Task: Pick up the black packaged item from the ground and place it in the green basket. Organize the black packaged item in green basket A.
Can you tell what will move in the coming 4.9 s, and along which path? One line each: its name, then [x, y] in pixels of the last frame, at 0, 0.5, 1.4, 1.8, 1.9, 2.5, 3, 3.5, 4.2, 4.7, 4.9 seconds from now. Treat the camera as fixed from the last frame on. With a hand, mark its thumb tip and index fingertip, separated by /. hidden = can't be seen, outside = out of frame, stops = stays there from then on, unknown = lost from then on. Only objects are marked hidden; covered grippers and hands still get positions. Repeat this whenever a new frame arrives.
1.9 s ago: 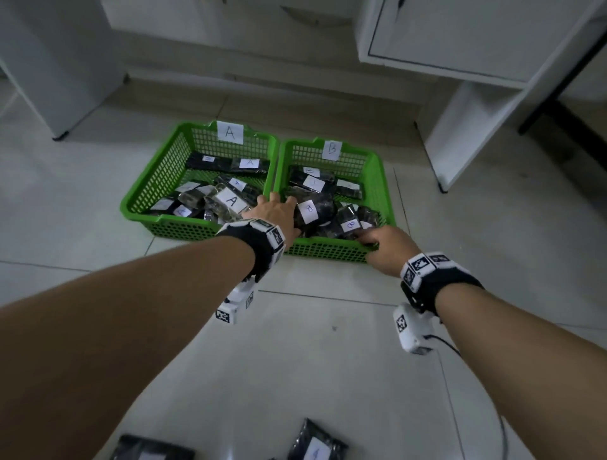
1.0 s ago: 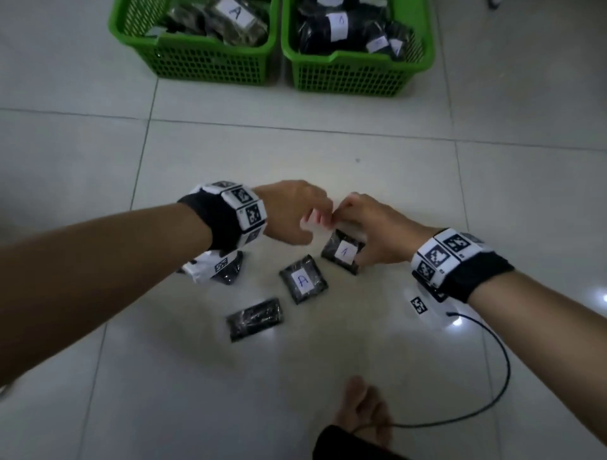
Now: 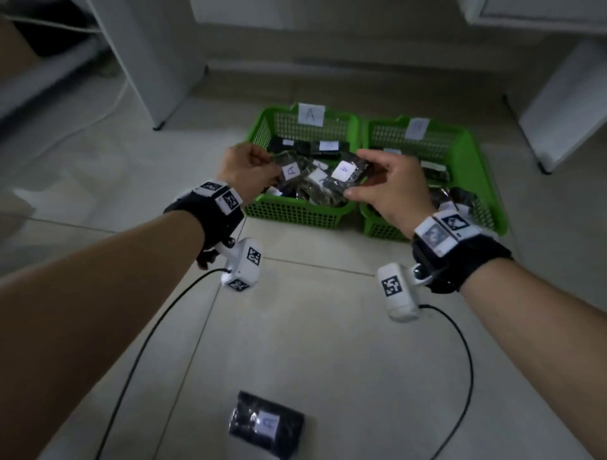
wide black packet with white label: [267, 424] [267, 424] [275, 393] [279, 255] [285, 214] [276, 135] hidden hidden hidden hidden hidden
long black packet labeled A: hidden hidden outside [345, 303] [354, 264] [338, 153] [318, 153] [312, 158] stops
left hand: [280, 174]/[273, 167] [272, 166]/[270, 174] [269, 417]/[269, 385] [275, 272]/[278, 257] [279, 223]/[285, 210] [265, 136]/[269, 117] [268, 145]/[274, 141] [281, 134]/[283, 142] [258, 132]/[271, 136] [293, 139]/[293, 145] [285, 149]/[291, 155]
right hand: [347, 197]/[362, 157] [332, 190]/[346, 194] outside [368, 340]/[354, 330] [382, 293]/[368, 278] [352, 159]/[353, 153] [330, 153]/[328, 144] [333, 149]/[334, 149] [322, 139]/[318, 139] [331, 150]/[328, 156] [328, 153]/[324, 156]

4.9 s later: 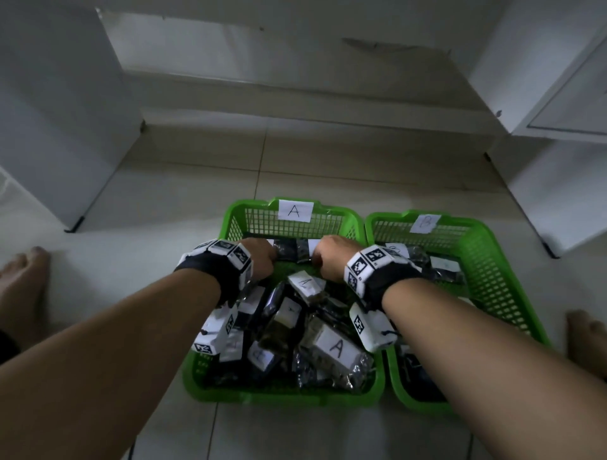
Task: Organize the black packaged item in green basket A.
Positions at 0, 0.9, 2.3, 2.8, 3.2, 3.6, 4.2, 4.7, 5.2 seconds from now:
long black packet labeled A: [307, 285] [304, 285] [264, 244] [260, 222] [270, 264] [275, 269] hidden hidden hidden
small black packet with blue A label: hidden hidden hidden hidden [311, 272] [340, 246] [343, 252] [348, 244] [340, 257]
left hand: [265, 264]/[272, 264] [286, 283]/[298, 280] [243, 248]/[249, 228] [247, 235]/[242, 218] [261, 268]/[257, 249] [258, 269]/[272, 258] [307, 269]/[311, 272] [317, 299]/[332, 296] [311, 304]/[332, 296]
right hand: [324, 267]/[318, 267] [321, 290]/[309, 275] [277, 278]/[290, 270] [261, 277]/[275, 268] [323, 270]/[322, 268] [343, 267]/[347, 243] [353, 256]/[348, 233] [356, 248]/[357, 229] [346, 245]/[352, 241]

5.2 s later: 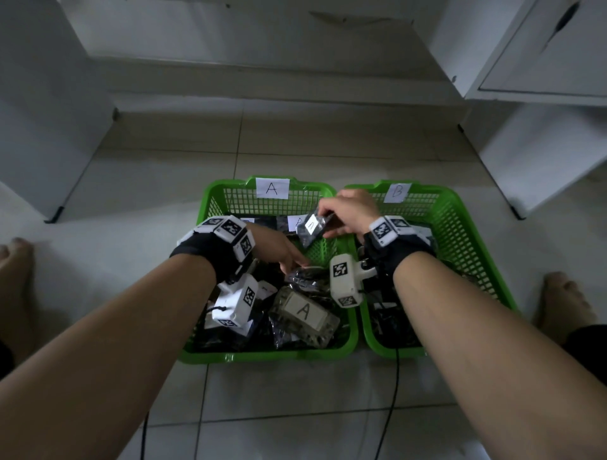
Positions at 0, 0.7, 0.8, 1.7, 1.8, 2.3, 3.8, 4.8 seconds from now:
small black packet with blue A label: [313, 226] [291, 248] [294, 254] stops
long dark olive packet labeled A: [255, 293] [255, 293] [255, 293] [236, 309] [239, 313] [292, 218] [275, 203] [285, 194]
left hand: [289, 271]/[309, 264] [251, 242]/[252, 251] [251, 243]/[246, 252] [231, 275]/[241, 256] [235, 276]/[245, 255] [263, 205]/[271, 207] [266, 296]/[265, 260] [253, 284]/[284, 270]
right hand: [320, 216]/[326, 212] [311, 236]/[310, 235] [315, 234]/[310, 230] [263, 290]/[269, 265] [267, 295]/[270, 272] [295, 213]/[303, 197] [298, 234]/[304, 220] [302, 229]/[308, 217]

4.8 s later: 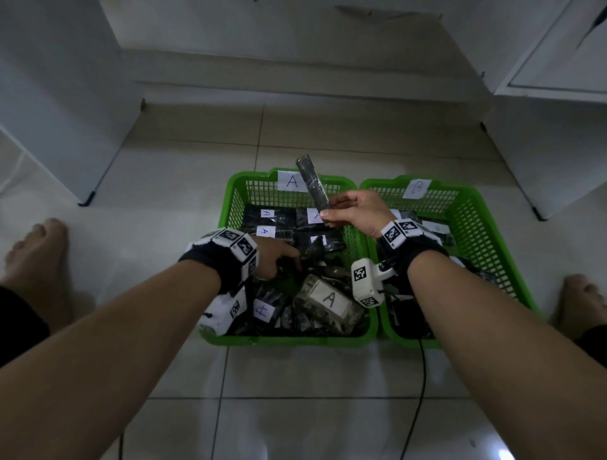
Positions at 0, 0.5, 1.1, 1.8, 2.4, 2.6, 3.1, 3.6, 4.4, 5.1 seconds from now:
long dark olive packet labeled A: [312, 183] [315, 181] [298, 214] [301, 207] [303, 218] [307, 217] [281, 231] [274, 250] [286, 253] [278, 258]
left hand: [275, 271]/[303, 259] [268, 270]/[312, 259] [261, 257]/[302, 250] [272, 244]/[287, 243] [259, 249]/[267, 244] [266, 248]/[268, 243] [223, 193]/[242, 173] [256, 252]/[274, 243] [250, 274]/[260, 272] [258, 256]/[272, 253]
right hand: [323, 220]/[329, 209] [324, 217]/[329, 206] [301, 228]/[313, 234] [304, 218]/[308, 235] [301, 221]/[302, 233] [300, 217]/[304, 237] [307, 241]/[309, 221] [290, 268]/[303, 242] [321, 258]/[324, 253] [327, 232]/[325, 227]

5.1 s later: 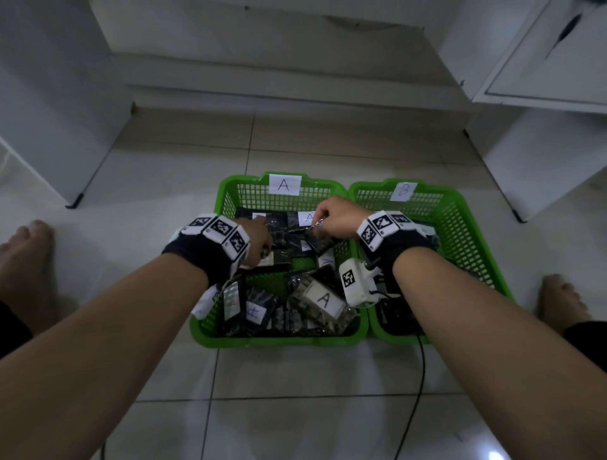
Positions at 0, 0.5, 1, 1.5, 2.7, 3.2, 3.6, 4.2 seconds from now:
small square black packet labeled A: [321, 238] [333, 216] [336, 199] [321, 214] [337, 218] [339, 218] [330, 209] [332, 205]
black packet with red A label: hidden hidden [276, 226] [280, 262] [293, 187] [278, 207] [277, 218] [270, 214]
left hand: [248, 257]/[262, 254] [268, 262]/[274, 259] [295, 205]/[289, 211] [301, 243]/[288, 249] [273, 209]/[286, 170] [273, 216]/[275, 196] [266, 220]/[269, 201] [269, 256]/[273, 218]
right hand: [316, 233]/[315, 229] [339, 215]/[332, 209] [329, 183]/[319, 201] [323, 207]/[321, 208] [306, 196]/[301, 207] [320, 190]/[321, 206] [337, 209]/[332, 199] [337, 225]/[337, 198]

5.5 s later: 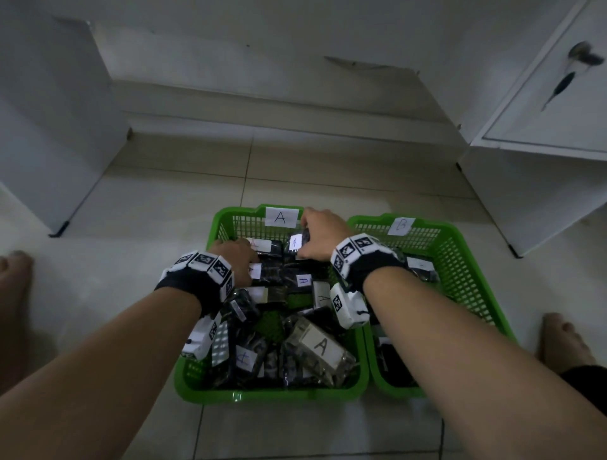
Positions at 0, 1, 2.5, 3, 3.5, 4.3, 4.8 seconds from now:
slim packet with large white A label: [322, 294] [320, 290] [304, 269] [307, 278] stops
rectangular black packet labeled A: hidden hidden hidden hidden [328, 304] [294, 242] [338, 228]
left hand: [253, 276]/[258, 259] [282, 277]/[286, 264] [247, 311]/[262, 252] [267, 287]/[271, 271] [294, 303]/[306, 304] [282, 255]/[278, 245] [305, 249]/[313, 246]
right hand: [301, 256]/[303, 230] [325, 285]/[317, 273] [324, 265]/[317, 260] [314, 277]/[311, 273] [328, 304]/[320, 302] [308, 257]/[311, 230] [332, 249]/[343, 221]

